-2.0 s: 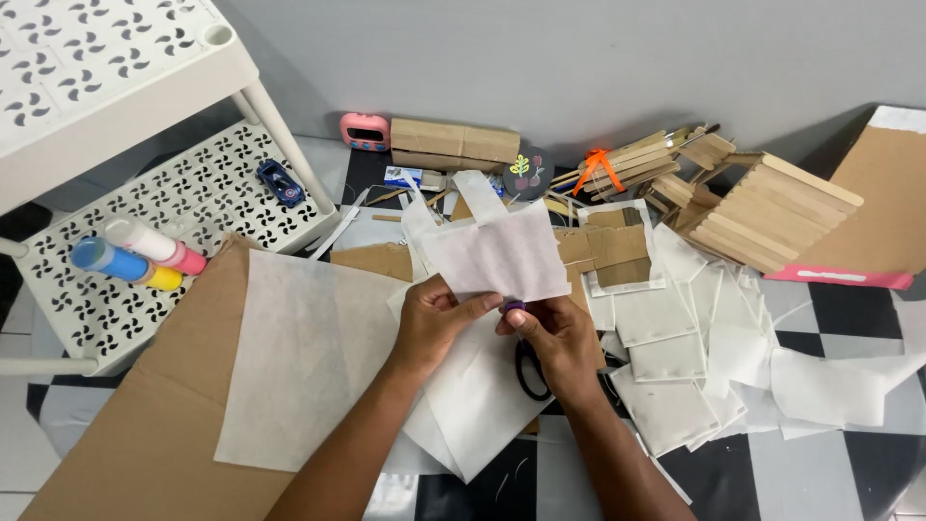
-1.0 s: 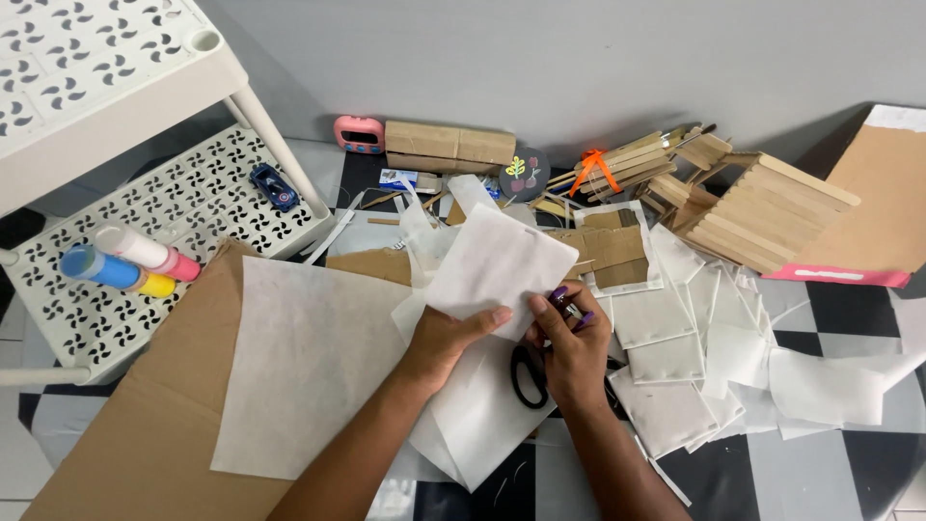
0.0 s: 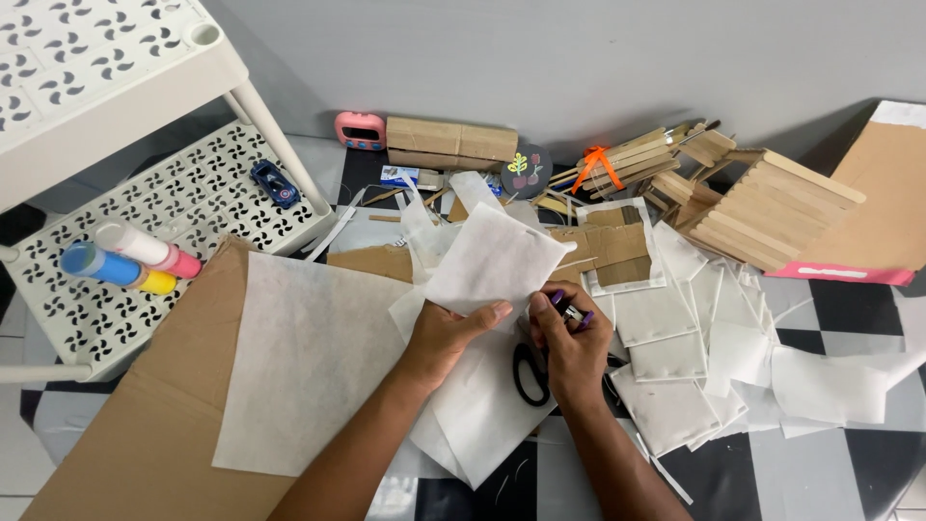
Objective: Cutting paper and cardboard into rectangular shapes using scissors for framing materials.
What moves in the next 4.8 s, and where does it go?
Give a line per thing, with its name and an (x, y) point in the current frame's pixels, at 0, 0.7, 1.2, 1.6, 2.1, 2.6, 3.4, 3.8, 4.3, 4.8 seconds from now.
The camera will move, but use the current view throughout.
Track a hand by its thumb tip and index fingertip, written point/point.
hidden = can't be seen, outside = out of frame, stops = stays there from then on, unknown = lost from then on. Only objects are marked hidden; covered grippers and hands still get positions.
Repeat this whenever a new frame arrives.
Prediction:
cardboard rectangle wrapped in white paper: (496, 263) (523, 287) (517, 249) (517, 275) (509, 262) (466, 259) (532, 342) (532, 361) (524, 360) (523, 364)
small purple stapler: (569, 310) (619, 322) (534, 346) (672, 251) (611, 263) (569, 288) (592, 299) (561, 308) (553, 309) (541, 310)
left hand: (509, 313)/(506, 279) (510, 304)/(483, 249) (480, 290)/(484, 285) (469, 296)/(446, 312) (439, 274)/(467, 264) (511, 302)/(493, 252) (490, 302)/(502, 293) (510, 324)/(508, 322) (503, 311)/(505, 317) (499, 310)/(502, 314)
right hand: (535, 295)/(534, 296) (569, 289)/(590, 281) (504, 325)/(501, 306) (613, 239)/(613, 232) (577, 248)/(578, 248) (536, 266)/(540, 276) (543, 305)/(543, 298) (525, 315)/(528, 301) (513, 305)/(517, 299) (506, 308)/(512, 303)

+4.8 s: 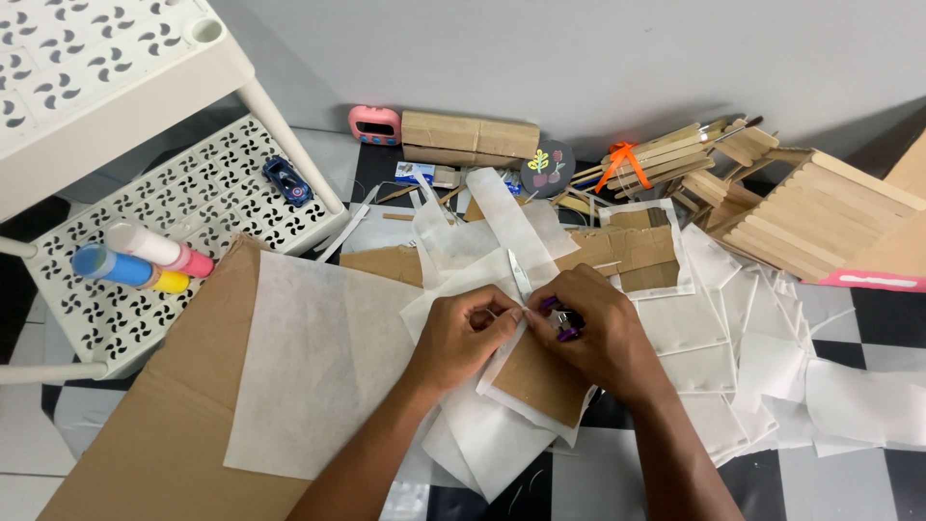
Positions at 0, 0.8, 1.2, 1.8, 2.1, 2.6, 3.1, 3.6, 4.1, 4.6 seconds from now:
cardboard rectangle wrapped in white paper: (540, 376) (525, 361) (563, 277) (551, 244) (486, 288) (492, 268) (456, 270) (446, 266) (436, 261) (442, 268)
small purple stapler: (560, 320) (531, 337) (535, 345) (557, 351) (578, 356) (557, 368) (571, 308) (559, 305) (536, 285) (525, 295)
left hand: (515, 318)/(518, 322) (510, 303)/(519, 303) (505, 289)/(516, 279) (518, 315)/(529, 287) (513, 309)/(510, 287) (516, 304)/(514, 301) (527, 313)/(498, 257) (503, 296)/(482, 255) (491, 289)/(474, 253) (501, 294)/(489, 263)
right hand: (524, 317)/(530, 312) (525, 303)/(525, 313) (512, 305)/(512, 293) (535, 295)/(534, 296) (532, 310)/(524, 306) (534, 316)/(528, 317) (534, 291)/(531, 298) (514, 295)/(521, 290) (522, 312)/(536, 259) (509, 319)/(528, 277)

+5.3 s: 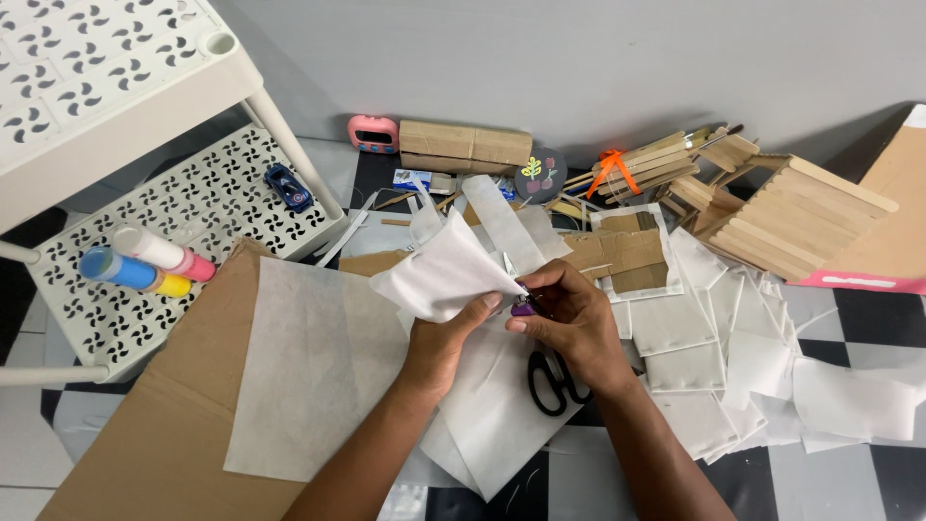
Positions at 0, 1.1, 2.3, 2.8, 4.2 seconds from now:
cardboard rectangle wrapped in white paper: (446, 272) (475, 259) (537, 319) (553, 359) (525, 392)
small purple stapler: (524, 302) (584, 281) (635, 369) (622, 298) (578, 313)
left hand: (501, 295)/(491, 271) (505, 305)/(479, 269) (522, 333)/(529, 311) (535, 347)/(551, 334) (530, 334)/(535, 326)
right hand: (506, 324)/(523, 287) (554, 297)/(573, 254) (583, 312)/(580, 307) (574, 304)/(568, 304) (535, 327)/(534, 321)

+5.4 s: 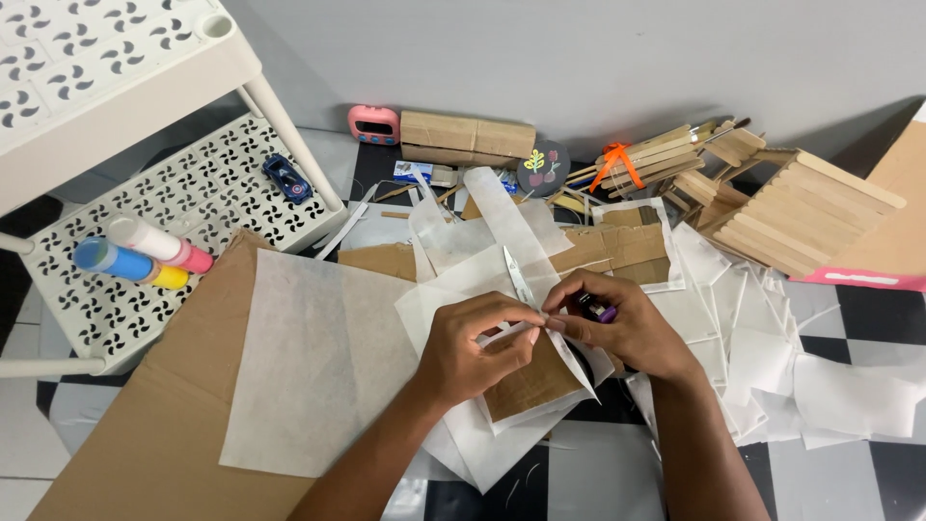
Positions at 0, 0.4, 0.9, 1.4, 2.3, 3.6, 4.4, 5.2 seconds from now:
cardboard rectangle wrapped in white paper: (531, 378) (539, 354) (514, 309) (498, 246) (493, 224) (460, 215) (475, 239) (486, 262)
small purple stapler: (593, 307) (608, 327) (610, 387) (586, 317) (556, 302) (512, 326) (518, 298) (519, 306)
left hand: (534, 331)/(547, 320) (536, 327)/(541, 301) (523, 349)/(523, 346) (515, 310)/(523, 315) (500, 294)/(484, 284) (487, 281)/(473, 261) (508, 288)/(494, 275) (516, 295)/(504, 276)
right hand: (545, 321)/(546, 307) (550, 321)/(552, 315) (544, 348)/(566, 347) (535, 308)/(536, 321) (510, 297)/(515, 303) (508, 344)/(504, 300) (503, 320)/(529, 278) (503, 324)/(521, 293)

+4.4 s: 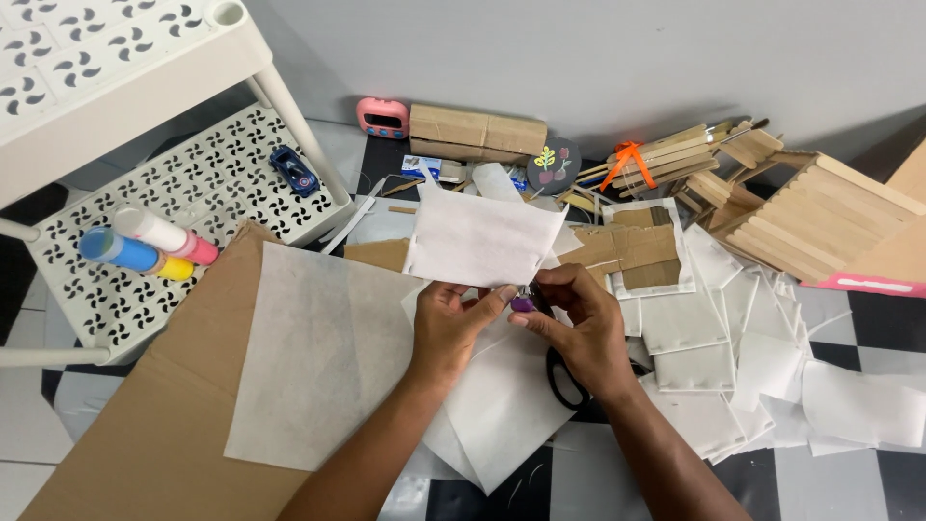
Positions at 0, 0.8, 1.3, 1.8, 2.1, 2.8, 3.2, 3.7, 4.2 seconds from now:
cardboard rectangle wrapped in white paper: (483, 239) (495, 262) (499, 267) (501, 269) (506, 258) (514, 258) (516, 271) (513, 285) (510, 277)
left hand: (516, 289)/(502, 275) (524, 297)/(513, 277) (519, 302)/(508, 286) (525, 301)/(514, 288) (529, 305)/(514, 294) (528, 309)/(514, 293) (529, 319)/(516, 268) (526, 312)/(520, 268) (526, 300)/(519, 273)
right hand: (510, 321)/(537, 279) (510, 325)/(529, 294) (526, 330)/(538, 301) (527, 331)/(538, 304) (526, 327)/(540, 303) (525, 312)/(542, 293) (533, 315)/(544, 297) (521, 314)/(530, 298) (521, 303)/(526, 286)

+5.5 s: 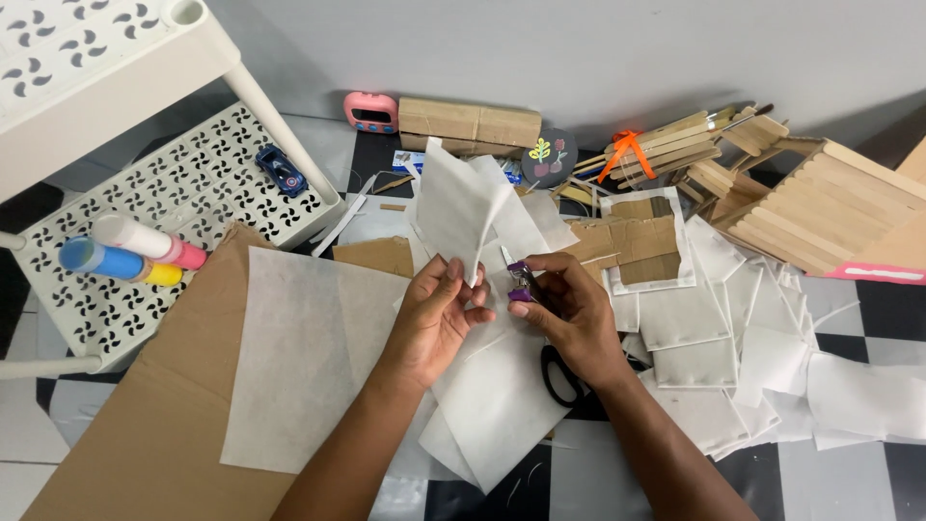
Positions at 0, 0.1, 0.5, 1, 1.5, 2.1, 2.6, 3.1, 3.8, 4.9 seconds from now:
cardboard rectangle wrapped in white paper: (460, 207) (430, 210) (398, 213) (440, 209) (505, 223) (510, 230) (512, 230) (521, 229) (517, 219) (481, 237)
small purple stapler: (522, 282) (521, 282) (520, 283) (530, 274) (566, 298) (573, 293) (589, 279) (593, 280) (608, 275) (577, 292)
left hand: (457, 264)/(469, 268) (450, 271)/(463, 268) (407, 285)/(424, 284) (449, 278)/(457, 279) (504, 287)/(498, 281) (520, 297)/(514, 291) (518, 299)/(517, 281) (518, 300)/(514, 285) (495, 284)/(500, 275) (512, 291)/(500, 267)
right hand: (515, 306)/(528, 263) (515, 307)/(528, 264) (514, 306)/(526, 263) (523, 296)/(533, 257) (523, 298)/(535, 299) (533, 297)/(549, 310) (547, 274)/(555, 291) (552, 277)/(551, 287) (568, 262)/(570, 273) (534, 284)/(534, 291)

